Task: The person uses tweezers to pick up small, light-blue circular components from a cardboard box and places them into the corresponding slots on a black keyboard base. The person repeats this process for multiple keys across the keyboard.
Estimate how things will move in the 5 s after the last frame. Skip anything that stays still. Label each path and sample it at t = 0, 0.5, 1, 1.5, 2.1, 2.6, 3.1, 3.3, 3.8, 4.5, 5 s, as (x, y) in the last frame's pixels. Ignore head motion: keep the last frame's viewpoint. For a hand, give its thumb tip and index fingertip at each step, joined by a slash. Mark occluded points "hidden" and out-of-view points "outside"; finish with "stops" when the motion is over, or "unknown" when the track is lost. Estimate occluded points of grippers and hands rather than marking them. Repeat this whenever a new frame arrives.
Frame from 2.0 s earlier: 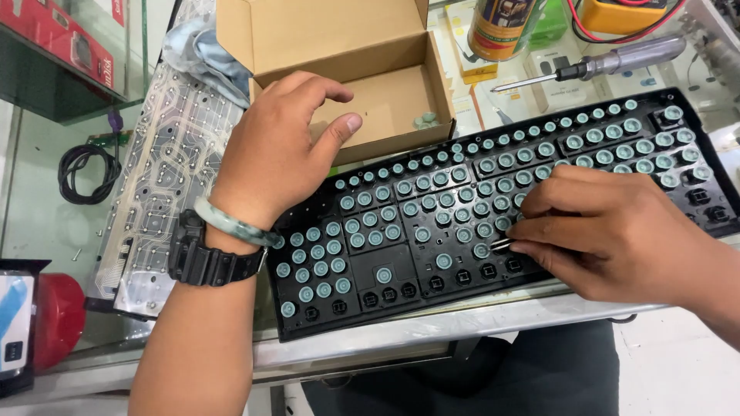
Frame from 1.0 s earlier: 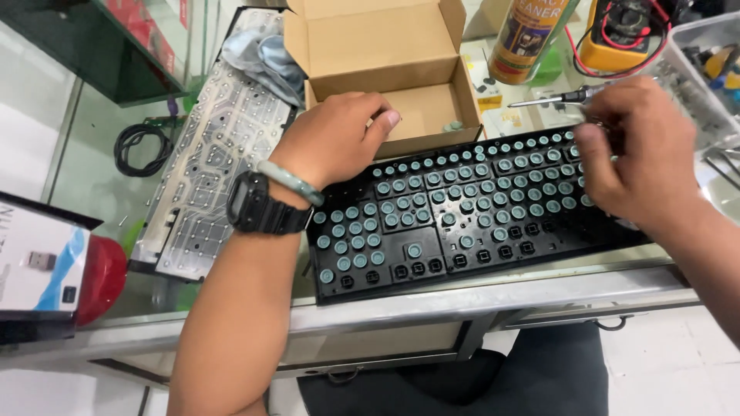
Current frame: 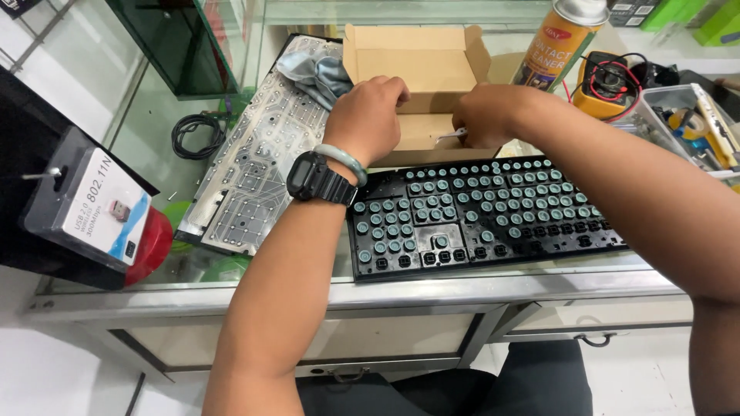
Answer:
metal tweezers: (454, 134) (472, 100) (526, 103) (519, 108) (519, 107) (509, 114) (511, 115) (512, 113) stops
light-blue rubber dome: hidden hidden (473, 127) (471, 124) (470, 123) (466, 126) (467, 126) (467, 125) (434, 113) (476, 133) (478, 127)
left hand: (388, 112)/(401, 105) (419, 118)/(429, 110) (478, 128)/(484, 111) (485, 130)/(490, 111) (482, 122)/(485, 116) (474, 128)/(482, 112) (477, 127)/(486, 117) (477, 125)/(487, 115) (444, 119)/(439, 112) (494, 130)/(489, 123) (485, 125)/(488, 121)
right hand: (462, 143)/(469, 137) (471, 120)/(468, 110) (484, 129)/(483, 109) (480, 126)/(483, 107) (481, 125)/(484, 102) (479, 127)/(479, 106) (481, 126)/(482, 106) (483, 126)/(482, 105) (494, 128)/(487, 119) (487, 122)/(487, 120) (496, 122)/(494, 123)

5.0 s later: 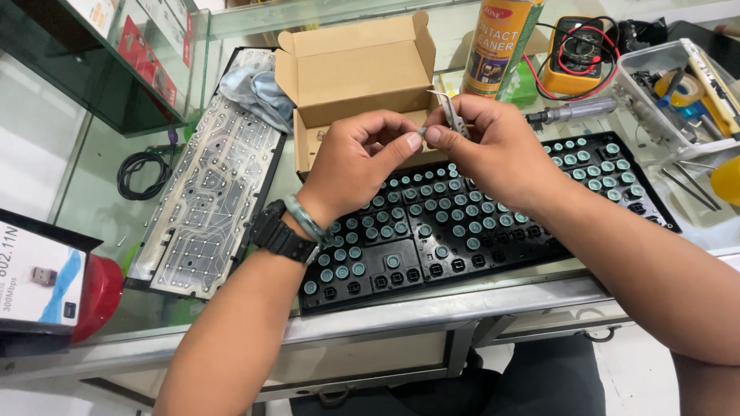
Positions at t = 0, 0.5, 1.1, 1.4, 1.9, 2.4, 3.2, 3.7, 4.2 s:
metal tweezers: (451, 113) (441, 132) (445, 136) (446, 122) (444, 131) (444, 156) (441, 143) (445, 117) (437, 135)
light-blue rubber dome: (422, 133) (417, 140) (421, 141) (429, 129) (424, 135) (422, 141) (418, 151) (427, 131) hidden
left hand: (415, 137)/(420, 131) (414, 136)/(424, 142) (394, 106)/(391, 132) (370, 107)/(364, 146) (393, 102)/(376, 83) (430, 163)/(416, 144) (414, 136)/(413, 128) (373, 112)/(369, 78) (423, 144)/(410, 100)
right hand: (430, 130)/(430, 131) (432, 145)/(429, 141) (432, 147)/(428, 144) (437, 136)/(435, 133) (433, 143)/(429, 141) (426, 157)/(420, 164) (427, 152)/(428, 158) (435, 137)/(430, 134) (431, 148)/(425, 142)

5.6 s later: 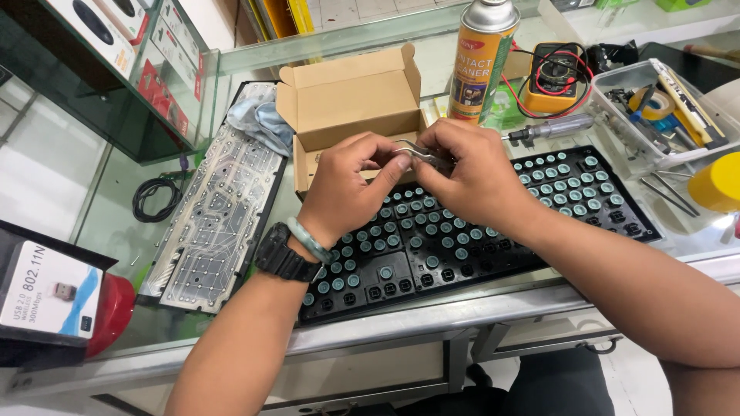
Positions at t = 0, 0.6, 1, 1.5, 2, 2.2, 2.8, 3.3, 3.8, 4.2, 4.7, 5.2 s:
metal tweezers: (422, 155) (426, 153) (428, 150) (427, 146) (420, 140) (417, 141) (415, 142) (415, 144) (413, 141) (412, 140) (486, 214) (497, 247)
light-blue rubber dome: hidden hidden (409, 154) (401, 149) (388, 132) (387, 134) (386, 137) (387, 137) (391, 137) (393, 135) (468, 213) (480, 245)
left hand: (406, 155)/(405, 152) (398, 151)/(396, 155) (401, 154)/(408, 143) (396, 146)/(403, 134) (382, 133)/(388, 121) (382, 135)/(388, 124) (383, 139)/(389, 126) (385, 139)/(391, 126) (388, 140)/(394, 127) (379, 142)/(386, 130) (371, 153)/(377, 146) (374, 163)/(379, 150)
right hand: (420, 160)/(422, 156) (419, 155)/(424, 157) (418, 153)/(422, 153) (415, 152)/(417, 145) (415, 143)/(413, 140) (413, 144)/(412, 140) (414, 143)/(410, 143) (414, 145)/(411, 145) (419, 143)/(413, 148) (418, 144)/(412, 147) (491, 224)/(488, 213) (509, 258)/(501, 243)

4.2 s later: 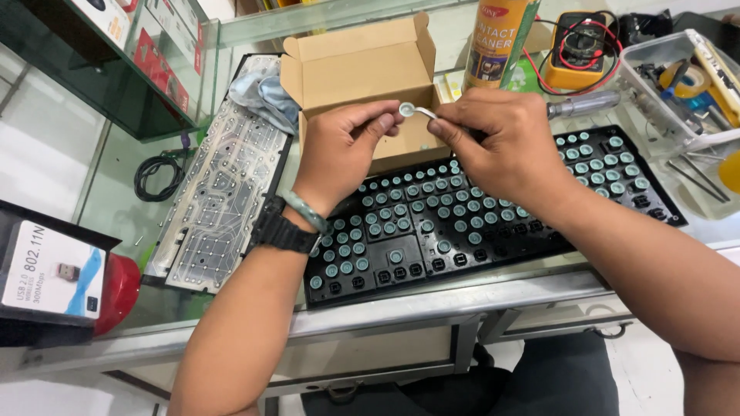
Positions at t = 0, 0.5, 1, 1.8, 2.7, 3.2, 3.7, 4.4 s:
metal tweezers: (429, 114) (504, 196) (513, 230) (512, 235) (510, 240) (510, 240) (510, 239) (538, 43)
light-blue rubber dome: (407, 110) (484, 194) (495, 228) (491, 232) stops
left hand: (391, 117)/(400, 104) (382, 130)/(389, 122) (384, 140)/(390, 126) (387, 144)/(391, 131) (386, 145)/(392, 130) (387, 144)/(391, 131) (387, 145)/(391, 130) (371, 122)/(371, 107)
right hand: (435, 119)/(428, 122) (510, 207)/(507, 195) (526, 242)/(518, 227) (521, 247)/(515, 224) (530, 249)/(516, 232) (527, 246)/(517, 235) (527, 245)/(517, 232) (535, 47)/(541, 34)

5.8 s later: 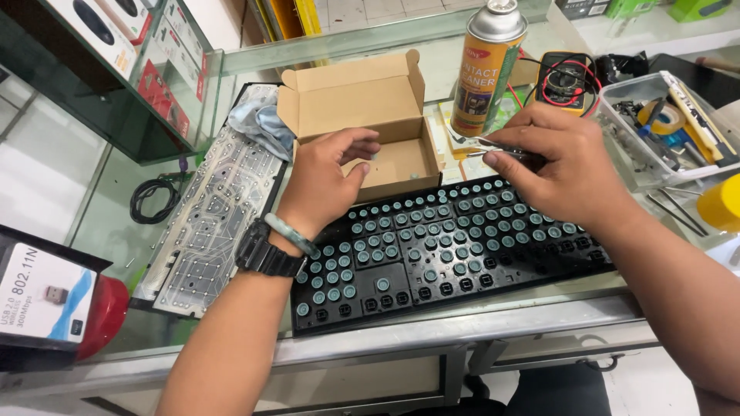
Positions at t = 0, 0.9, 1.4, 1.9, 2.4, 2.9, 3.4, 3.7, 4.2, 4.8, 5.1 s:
metal tweezers: (495, 148) (463, 213) (466, 215) (478, 208) (471, 206) (472, 212) (467, 212) (460, 218) (479, 189) (454, 188) (455, 189)
light-blue rubber dome: hidden hidden hidden (450, 217) (451, 223) (453, 229) (445, 222) (440, 218) (435, 189) (431, 182) (431, 184)
left hand: (365, 166)/(379, 136) (437, 208)/(433, 179) (440, 210)/(421, 192) (444, 216)/(435, 203) (447, 221)/(431, 205) (452, 230)/(438, 211) (444, 215)/(445, 200) (443, 217)/(445, 203) (428, 185)/(422, 166) (423, 177)/(418, 162) (424, 178)/(420, 164)
right hand: (489, 154)/(486, 140) (444, 212)/(443, 205) (446, 212)/(446, 210) (455, 219)/(458, 225) (455, 219)/(461, 235) (453, 227)/(466, 242) (452, 224)/(457, 229) (444, 229)/(450, 232) (465, 195)/(463, 186) (462, 191)/(453, 185) (462, 192)/(452, 187)

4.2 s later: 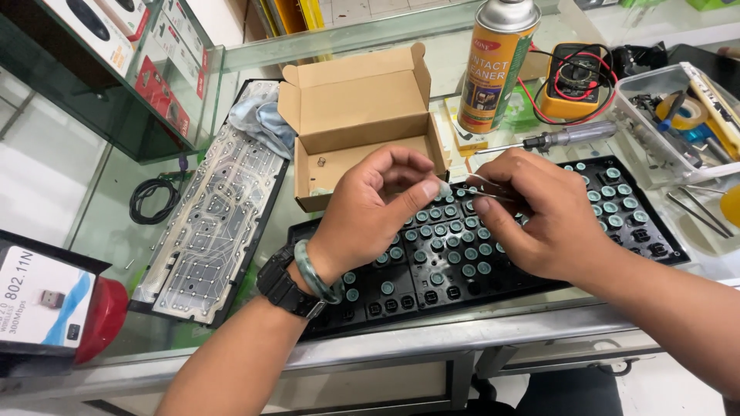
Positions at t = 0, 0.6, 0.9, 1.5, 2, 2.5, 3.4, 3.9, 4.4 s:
metal tweezers: (490, 188) (464, 187) (464, 189) (463, 188) (463, 187) (457, 199) (457, 187) (415, 296) (413, 246)
left hand: (435, 184)/(429, 164) (431, 176)/(424, 160) (432, 177)/(427, 162) (428, 174)/(435, 167) (435, 187)/(431, 161) (436, 192)/(429, 173) (404, 162)/(403, 143) (384, 153)/(394, 139) (378, 145)/(383, 134)
right hand: (475, 195)/(473, 186) (472, 190)/(462, 184) (472, 192)/(462, 186) (475, 190)/(463, 187) (475, 189)/(459, 182) (470, 200)/(451, 193) (464, 195)/(453, 182) (426, 281)/(421, 279) (417, 253)/(413, 241)

